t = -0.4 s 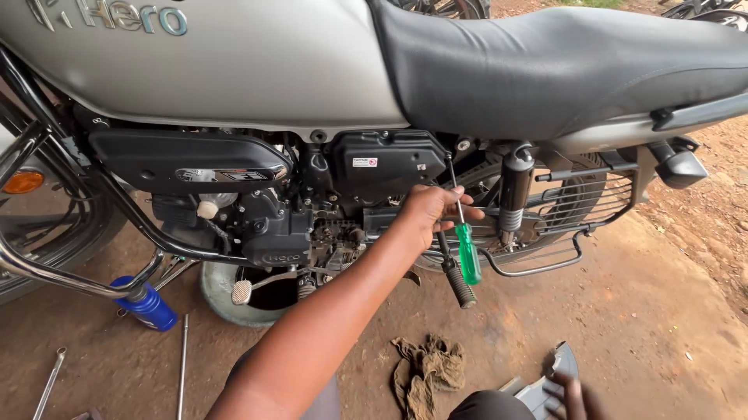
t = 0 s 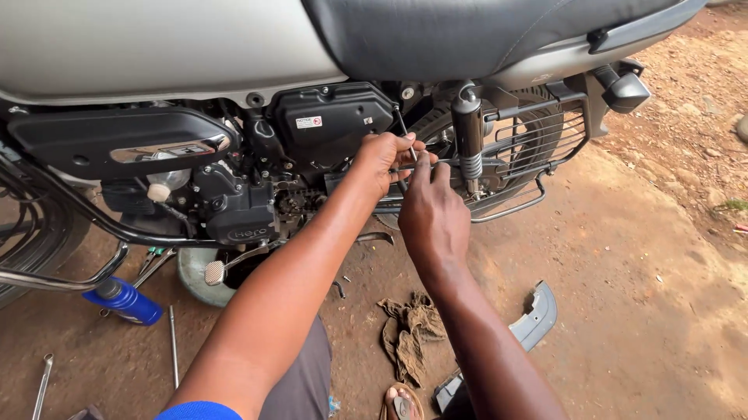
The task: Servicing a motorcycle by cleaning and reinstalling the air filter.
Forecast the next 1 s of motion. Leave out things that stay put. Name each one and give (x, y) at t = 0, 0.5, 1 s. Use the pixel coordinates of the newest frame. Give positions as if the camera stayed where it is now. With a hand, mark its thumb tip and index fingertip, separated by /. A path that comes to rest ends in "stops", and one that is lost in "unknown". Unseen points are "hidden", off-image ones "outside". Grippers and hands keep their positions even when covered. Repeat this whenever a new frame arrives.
left hand: (414, 137)/(421, 143) (406, 126)/(415, 134) (404, 122)/(413, 133)
right hand: (407, 186)/(428, 152) (406, 173)/(427, 158) (411, 168)/(419, 163)

